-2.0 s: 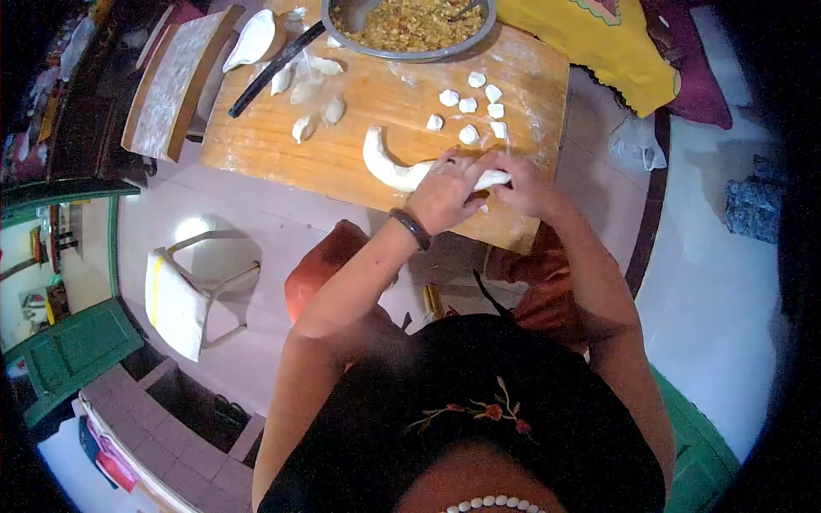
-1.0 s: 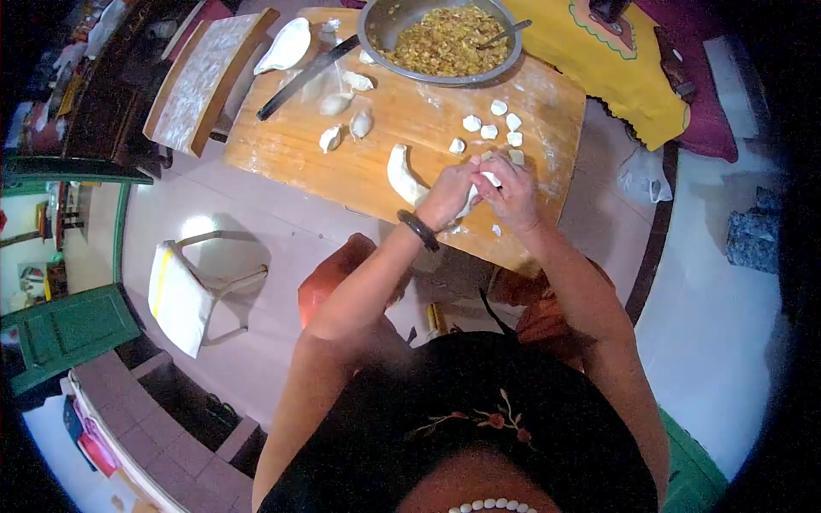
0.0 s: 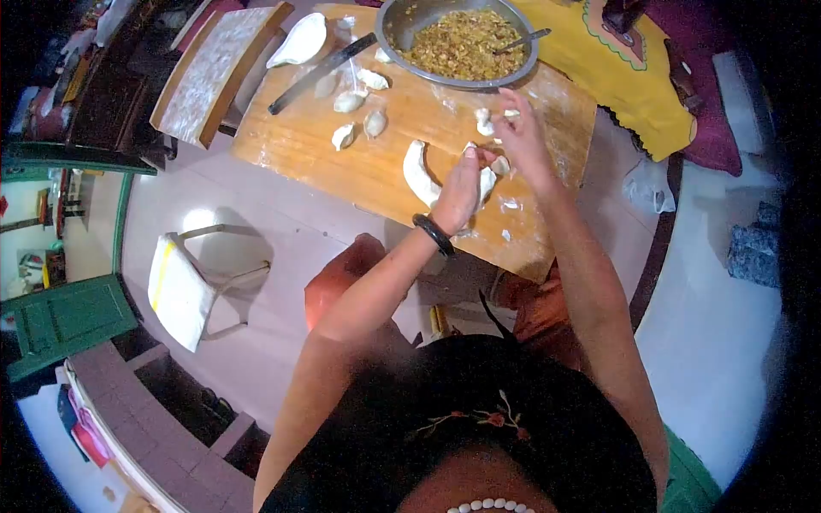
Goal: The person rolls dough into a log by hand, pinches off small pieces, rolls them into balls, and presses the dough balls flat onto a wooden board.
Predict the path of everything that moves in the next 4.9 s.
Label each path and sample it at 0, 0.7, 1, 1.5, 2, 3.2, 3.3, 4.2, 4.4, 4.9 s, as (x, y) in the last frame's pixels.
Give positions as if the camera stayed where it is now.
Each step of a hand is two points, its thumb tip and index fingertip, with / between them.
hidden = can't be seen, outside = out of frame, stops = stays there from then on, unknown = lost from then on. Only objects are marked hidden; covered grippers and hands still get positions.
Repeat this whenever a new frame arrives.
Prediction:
long white dough log: (436, 198) (437, 194) (435, 197) (436, 195) (448, 196) (466, 204) (470, 205) (471, 211) (474, 213) (469, 205)
small white dough piece: hidden hidden hidden hidden (533, 154) (486, 146) stops
left hand: (469, 148)/(491, 158) (482, 153)/(494, 167) (481, 152)/(488, 178) (480, 154)/(490, 194) (490, 177)/(496, 204) (502, 151)/(518, 173) (509, 161)/(522, 171) (499, 169)/(510, 181) (495, 170)/(503, 190) (464, 150)/(482, 183)
right hand: (499, 118)/(503, 95) (487, 165)/(488, 160) (484, 170)/(489, 159) (477, 180)/(483, 172) (521, 150)/(527, 145) (498, 195)/(498, 170) (505, 189)/(501, 166) (491, 177)/(494, 172) (491, 174)/(493, 174) (521, 157)/(522, 154)

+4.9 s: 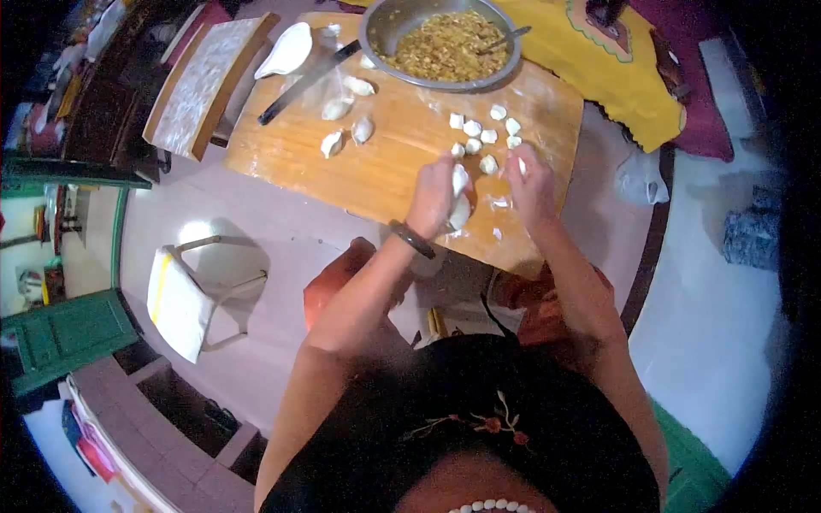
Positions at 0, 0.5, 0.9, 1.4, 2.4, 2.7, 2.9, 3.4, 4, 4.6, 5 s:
long white dough log: (458, 205) (422, 173) (351, 150) (227, 113) (283, 145) stops
small white dough piece: (522, 165) (462, 140) hidden hidden (455, 134) stops
left hand: (449, 151)/(469, 182) (417, 133)/(408, 132) (303, 107)/(319, 112) (160, 109)/(184, 93) (242, 154)/(240, 150) (337, 211)/(333, 190) (427, 261)/(423, 236) (479, 213)/(472, 194) (439, 197)/(437, 177) (434, 189)/(429, 167) (469, 148)/(455, 121)
right hand: (507, 155)/(509, 152) (462, 144)/(460, 130) (440, 142)/(437, 133) (443, 145)/(436, 127) (510, 138)/(505, 126) (541, 172)/(539, 158) (564, 184)/(561, 172) (395, 123)/(383, 114) (280, 52)/(283, 52) (475, 81)/(455, 79) (538, 123)/(519, 102)

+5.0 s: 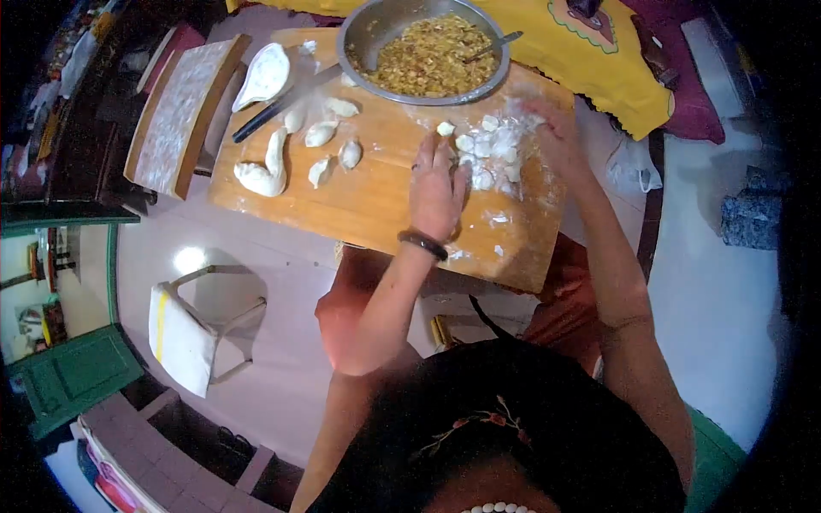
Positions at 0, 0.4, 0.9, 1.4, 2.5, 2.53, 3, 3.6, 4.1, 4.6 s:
left hand: (465, 168)/(448, 140) (481, 163)/(472, 129) (469, 162)/(453, 122) (466, 162)/(451, 123) (476, 186)/(465, 142) (481, 193)/(473, 148) (474, 168)/(461, 126) (478, 168)/(462, 126) (489, 168)/(472, 126) (484, 171)/(473, 130)
right hand: (534, 133)/(512, 112) (485, 151)/(489, 119) (475, 152)/(468, 113) (479, 156)/(476, 115) (480, 166)/(474, 125) (483, 171)/(477, 129) (478, 151)/(474, 116) (496, 163)/(493, 125) (485, 150)/(492, 112) (491, 156)/(479, 120)

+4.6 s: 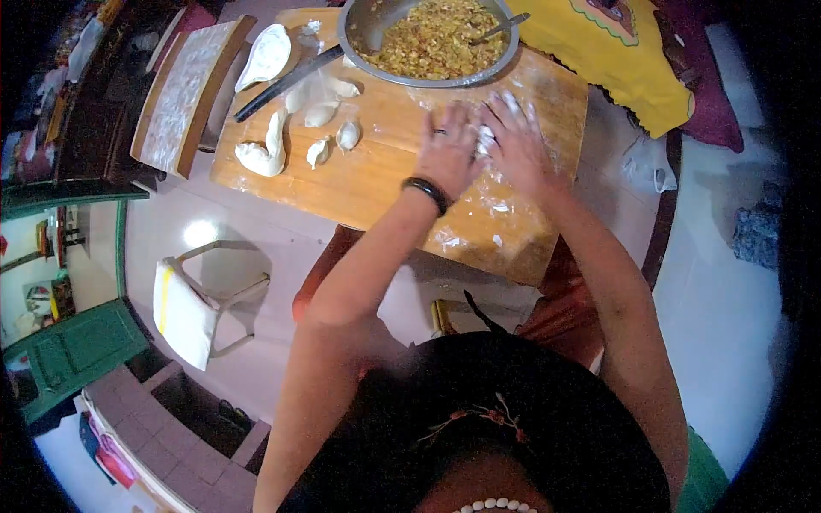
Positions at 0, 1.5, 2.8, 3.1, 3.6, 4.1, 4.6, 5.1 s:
small white dough piece: hidden (425, 128) (450, 158) (449, 162) (446, 164) (434, 165) stops
small white dough piece: hidden hidden (507, 179) (523, 136) stops
small white dough piece: hidden (426, 112) (450, 125) stops
left hand: (486, 158)/(476, 114) (429, 144)/(416, 109) (450, 176)/(442, 141) (451, 174)/(445, 148) (445, 173)/(443, 154) (435, 174)/(431, 152) stops
right hand: (495, 143)/(484, 105) (442, 126)/(439, 99) (516, 178)/(512, 159) (518, 139)/(513, 120) (483, 139)/(490, 106) (468, 155)/(487, 116) (533, 128)/(541, 117) (489, 162)/(496, 119)

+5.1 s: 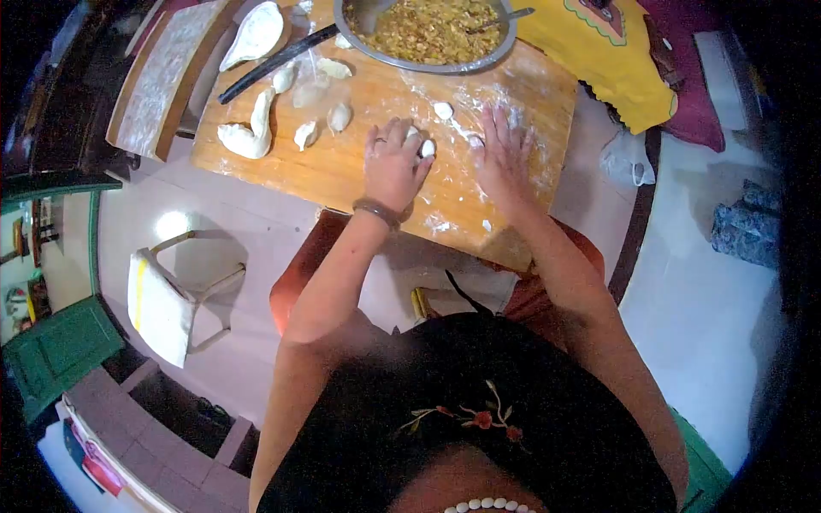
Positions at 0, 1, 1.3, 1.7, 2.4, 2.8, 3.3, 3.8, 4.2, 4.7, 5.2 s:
small white dough piece: (427, 149) (441, 168) (498, 149) stops
small white dough piece: (444, 110) (496, 162) hidden hidden hidden (525, 155) stops
small white dough piece: hidden hidden hidden (392, 142) (403, 144) hidden hidden hidden (483, 130) stops
small white dough piece: hidden hidden hidden hidden hidden (404, 174) (388, 174) (432, 173) hidden hidden hidden
left hand: (430, 158)/(424, 137) (442, 174)/(442, 156) (431, 174)/(431, 149) (404, 167)/(407, 144) (416, 167)/(417, 149) (414, 178)/(418, 159) (408, 176)/(395, 146) (441, 174)/(442, 156) (410, 164)/(383, 124) (424, 167)/(420, 152) (407, 153)/(408, 127)
right hand: (480, 148)/(489, 107) (501, 166)/(496, 142) (468, 141)/(469, 103) (457, 137)/(459, 97) (454, 130)/(453, 93) (427, 120)/(432, 86) (428, 135)/(435, 95) (460, 125)/(462, 89) (419, 135)/(425, 97) (451, 130)/(440, 107) (438, 170)/(438, 150)

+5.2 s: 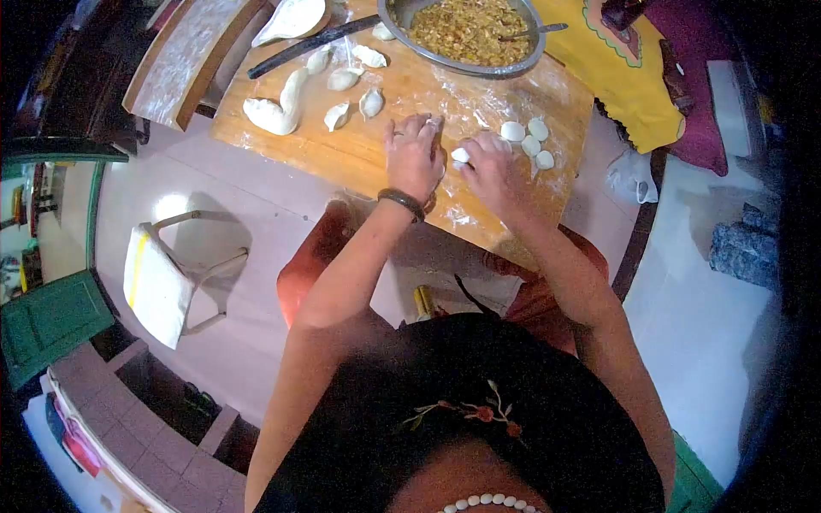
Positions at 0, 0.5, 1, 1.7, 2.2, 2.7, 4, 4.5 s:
small white dough piece: (460, 155) (503, 179) hidden hidden hidden hidden hidden (502, 121)
small white dough piece: hidden hidden hidden (455, 151) (506, 154) stops
small white dough piece: hidden hidden hidden hidden hidden (431, 161) (457, 169) hidden
left hand: (436, 145)/(440, 120) (459, 159)/(460, 139) (460, 163)/(457, 138) (454, 167)/(447, 130) (460, 176)/(461, 152) (434, 175)/(430, 139) (459, 185)/(454, 153) (415, 170)/(398, 131)
right hand: (464, 164)/(465, 145) (510, 192)/(508, 169) (483, 145)/(494, 109) (481, 128)/(498, 90) (478, 124)/(482, 87) (449, 123)/(460, 86) (467, 137)/(460, 107) (422, 137)/(435, 97)

